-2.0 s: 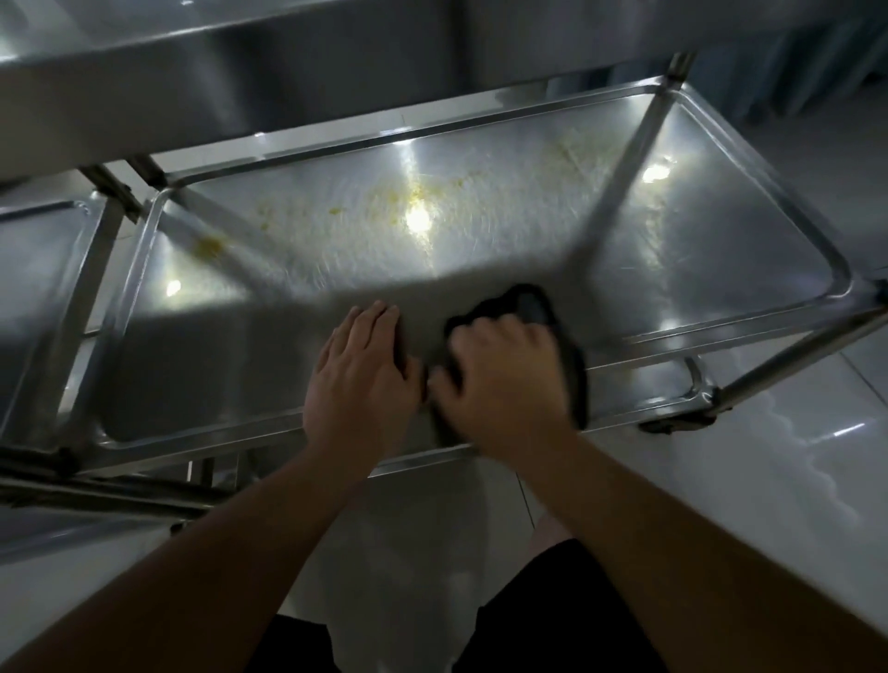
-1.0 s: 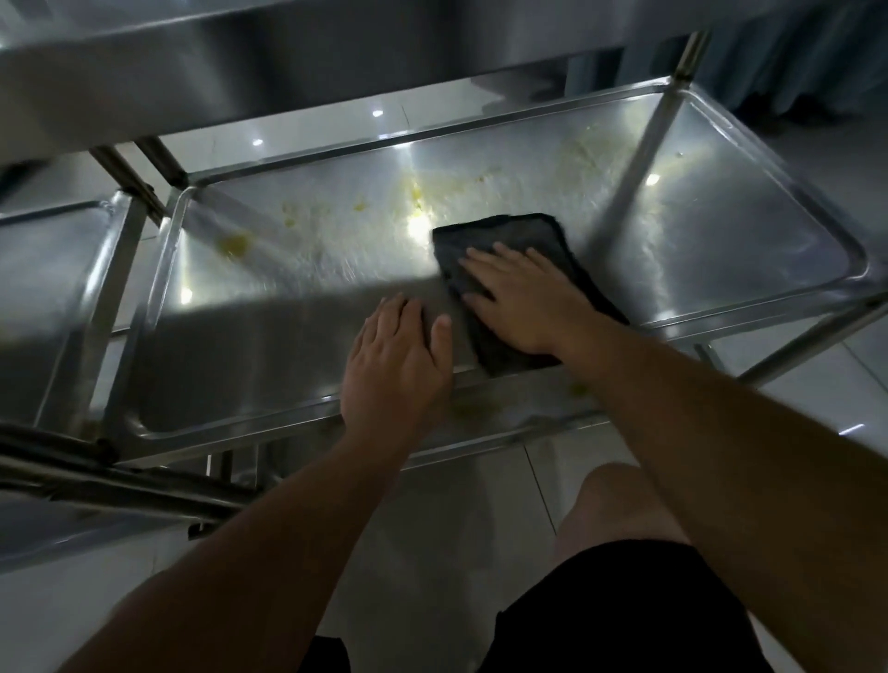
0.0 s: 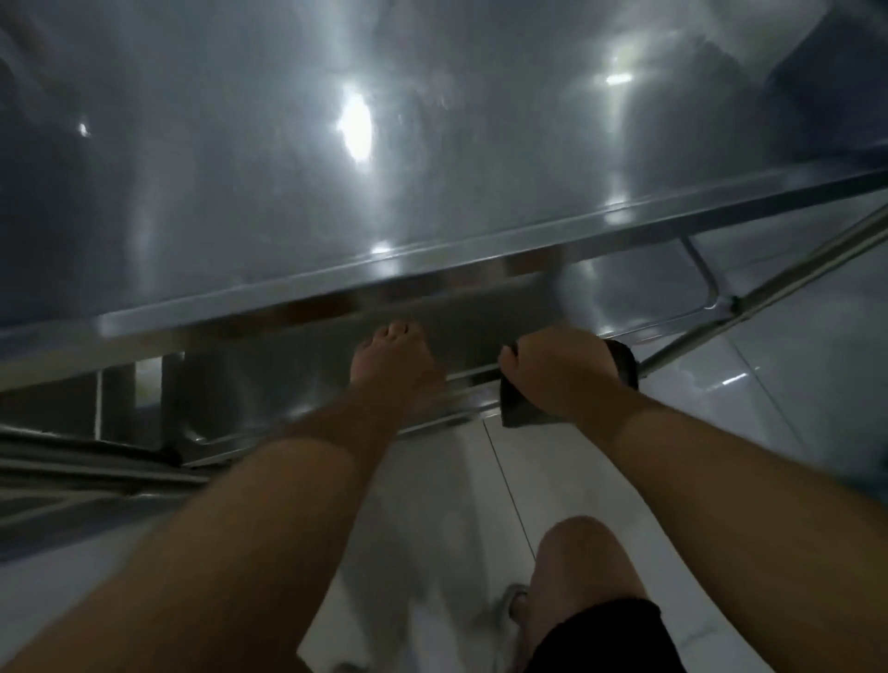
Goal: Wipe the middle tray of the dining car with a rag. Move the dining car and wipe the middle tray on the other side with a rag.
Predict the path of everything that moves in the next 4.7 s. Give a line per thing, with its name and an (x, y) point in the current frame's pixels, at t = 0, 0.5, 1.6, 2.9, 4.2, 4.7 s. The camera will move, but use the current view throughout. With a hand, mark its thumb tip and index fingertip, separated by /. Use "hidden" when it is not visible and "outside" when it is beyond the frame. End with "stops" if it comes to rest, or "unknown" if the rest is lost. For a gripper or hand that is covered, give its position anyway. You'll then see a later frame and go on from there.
dark gray rag: (562, 386) (803, 565) hidden outside outside outside
left hand: (434, 359)/(413, 338) (533, 511)/(478, 454) unknown
right hand: (520, 364)/(529, 356) (778, 527)/(710, 479) unknown

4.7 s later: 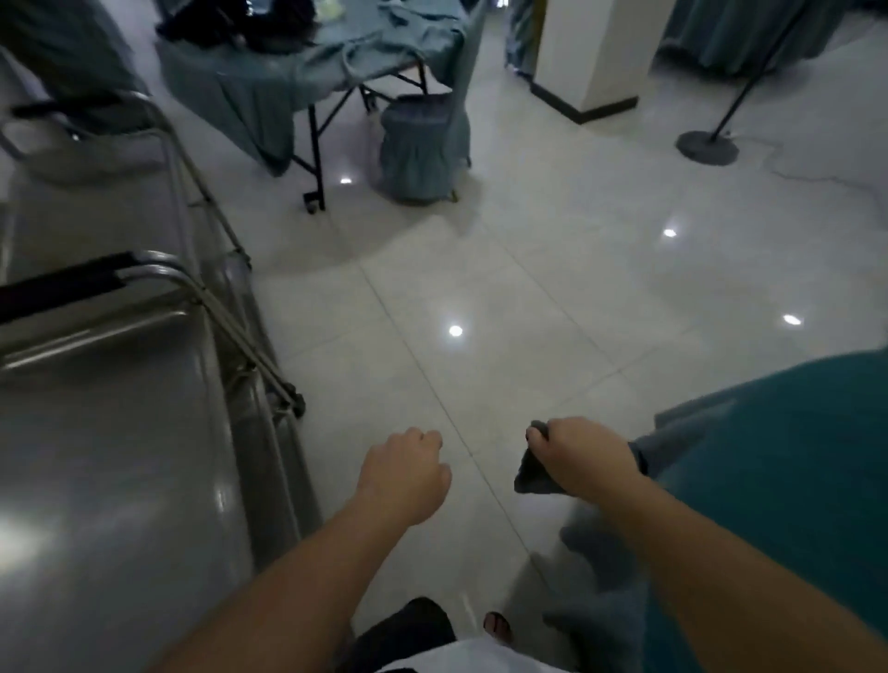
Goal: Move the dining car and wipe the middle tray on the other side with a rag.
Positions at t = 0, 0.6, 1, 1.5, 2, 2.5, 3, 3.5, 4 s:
dark gray rag: (562, 468) (397, 327) (311, 319) (316, 392) (325, 488) (327, 555) (269, 614) (287, 657) (275, 578)
left hand: (444, 458)/(433, 444) (322, 347)/(314, 346) (258, 382)/(248, 390) (326, 484)/(321, 504) (359, 587)/(352, 605) (336, 657)/outside outside outside outside
right hand: (542, 463)/(544, 434) (365, 317)/(372, 318) (286, 334)/(287, 334) (307, 418)/(301, 422) (296, 520)/(318, 497) (291, 584)/(310, 571) (224, 626)/(244, 624) outside (285, 604)/(265, 618)

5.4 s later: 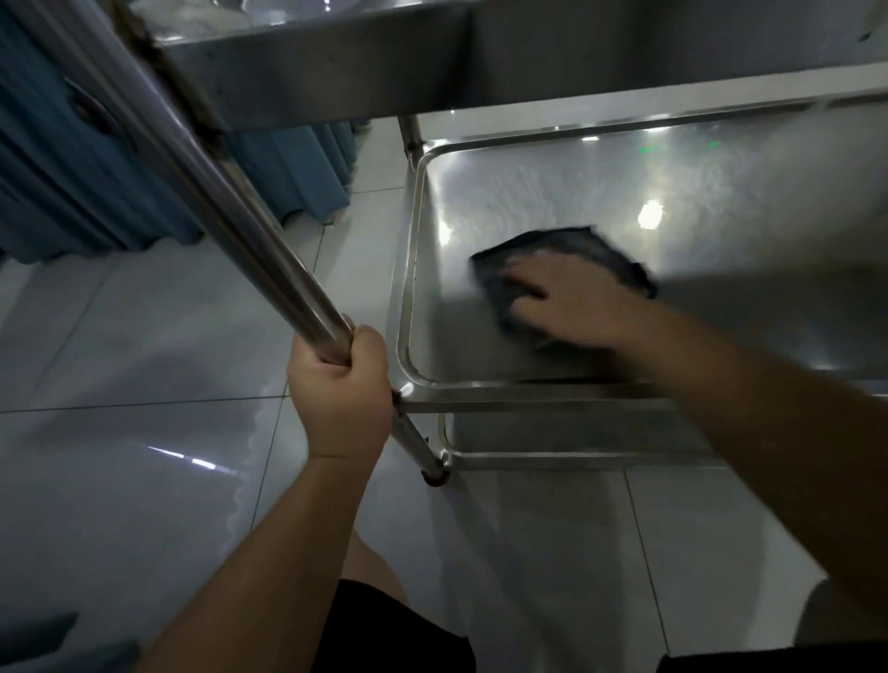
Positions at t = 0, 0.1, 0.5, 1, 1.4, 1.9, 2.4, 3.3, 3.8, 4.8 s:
dark gray rag: (558, 283) (639, 241) (489, 239) (739, 331) (514, 340) (848, 324) (852, 326) (847, 217) outside outside
left hand: (363, 332)/(354, 347) (367, 334)/(357, 347) (372, 336)/(369, 340) (370, 339)/(376, 333) (369, 343)/(369, 341) (363, 335)/(357, 343) (577, 482)/(577, 469) (697, 327)/(648, 281) (695, 326)/(650, 278) (708, 303)/(661, 270)
right hand: (513, 304)/(500, 275) (577, 244)/(583, 224) (438, 245)/(442, 224) (673, 328)/(668, 288) (471, 361)/(452, 329) (785, 325)/(756, 285) (789, 325)/(759, 283) (787, 202)/(784, 184) (880, 214)/(867, 195) outside

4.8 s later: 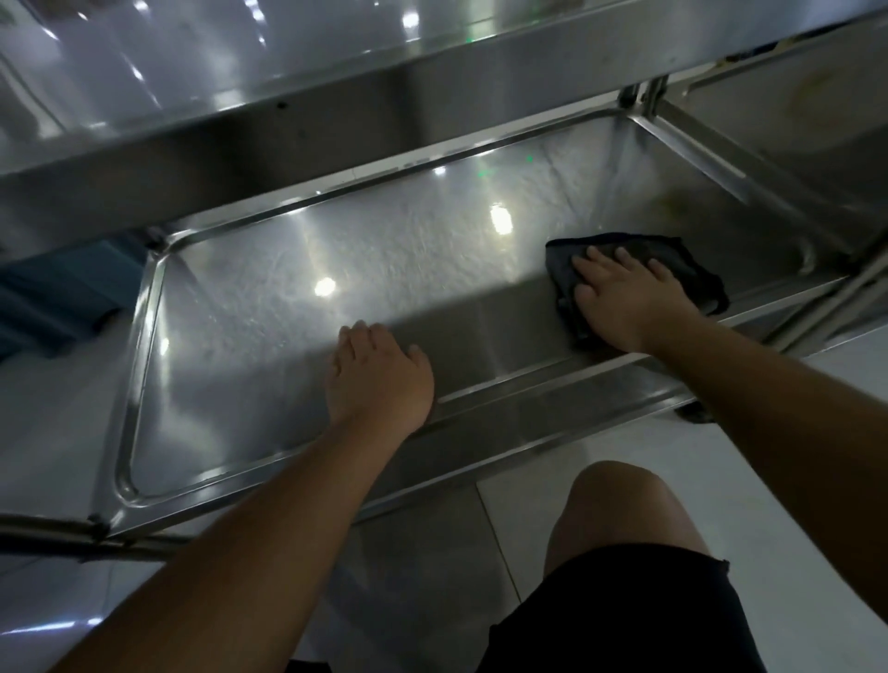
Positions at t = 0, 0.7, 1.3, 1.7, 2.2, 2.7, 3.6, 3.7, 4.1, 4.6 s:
dark gray rag: (631, 289) (723, 263) (513, 269) (681, 215) (587, 190) (623, 297) (606, 324) (597, 336) (662, 321) (540, 362)
left hand: (404, 343)/(373, 319) (460, 336)/(429, 306) (471, 341)/(433, 306) (468, 340)/(432, 304) (469, 342)/(432, 305) (470, 341)/(432, 307) (470, 343)/(434, 311) (470, 343)/(433, 310) (465, 342)/(430, 309) (414, 382)/(397, 354)
right hand: (578, 285)/(574, 256) (676, 261)/(662, 237) (485, 285)/(461, 268) (623, 207)/(631, 201) (541, 190)/(541, 186) (579, 309)/(555, 279) (560, 335)/(552, 314) (561, 360)/(545, 344) (620, 304)/(625, 331) (501, 345)/(515, 373)

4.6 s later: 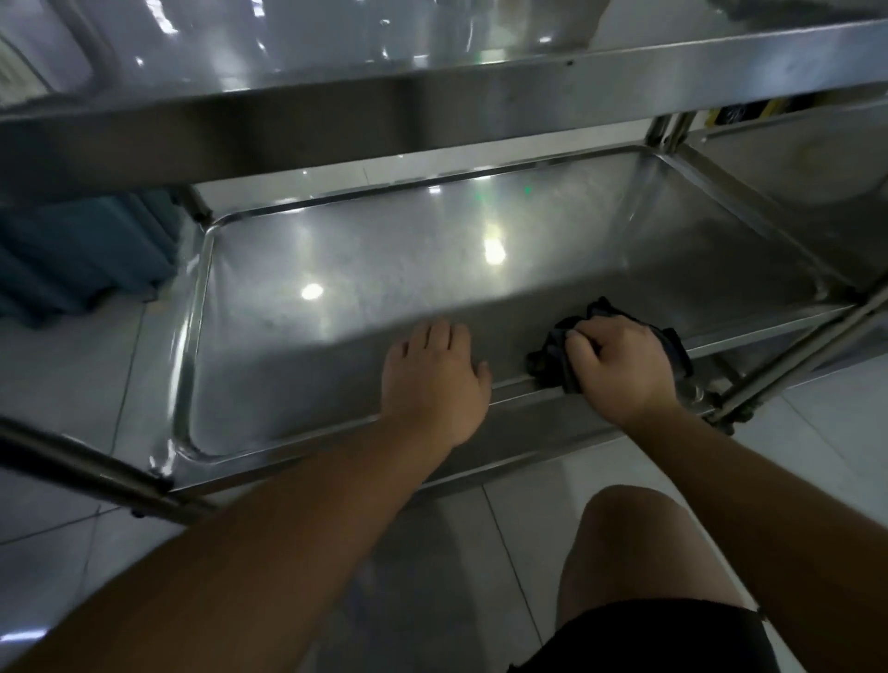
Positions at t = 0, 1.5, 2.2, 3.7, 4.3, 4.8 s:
dark gray rag: (608, 351) (443, 523) (347, 460) (442, 418) (409, 383) (319, 476)
left hand: (477, 364)/(456, 340) (430, 436)/(428, 405) (307, 591)/(313, 581) (271, 522)/(259, 528) stops
right hand: (572, 333)/(580, 361) (409, 524)/(437, 540) (329, 432)/(339, 450) (405, 416)/(420, 392) (377, 387)/(390, 367) (294, 500)/(283, 475)

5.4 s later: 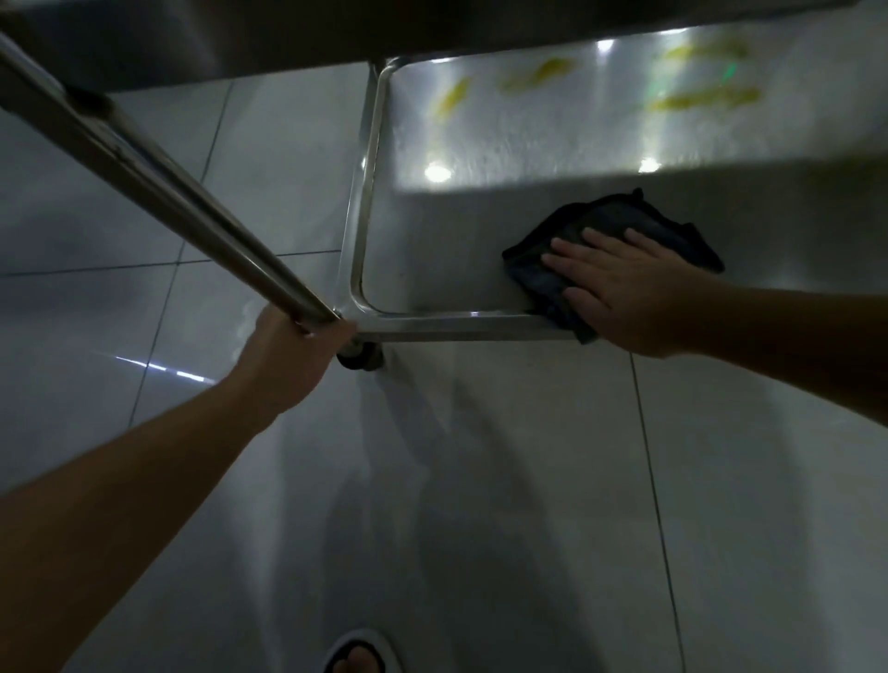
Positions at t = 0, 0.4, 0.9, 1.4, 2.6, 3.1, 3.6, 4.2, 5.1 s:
dark gray rag: (608, 261) (757, 275) (683, 262) (766, 205) outside (873, 236) outside outside outside
left hand: (355, 319)/(341, 323) (466, 435)/(463, 434) (585, 287)/(565, 234) (600, 285)/(563, 242) (615, 284)/(562, 245) (716, 265)/(690, 220) (724, 268)/(700, 211) (728, 271)/(699, 215) (718, 285)/(688, 230)
right hand: (567, 279)/(545, 245) (714, 298)/(685, 258) (640, 278)/(615, 246) (707, 185)/(716, 155) outside (819, 222)/(807, 193) outside outside outside

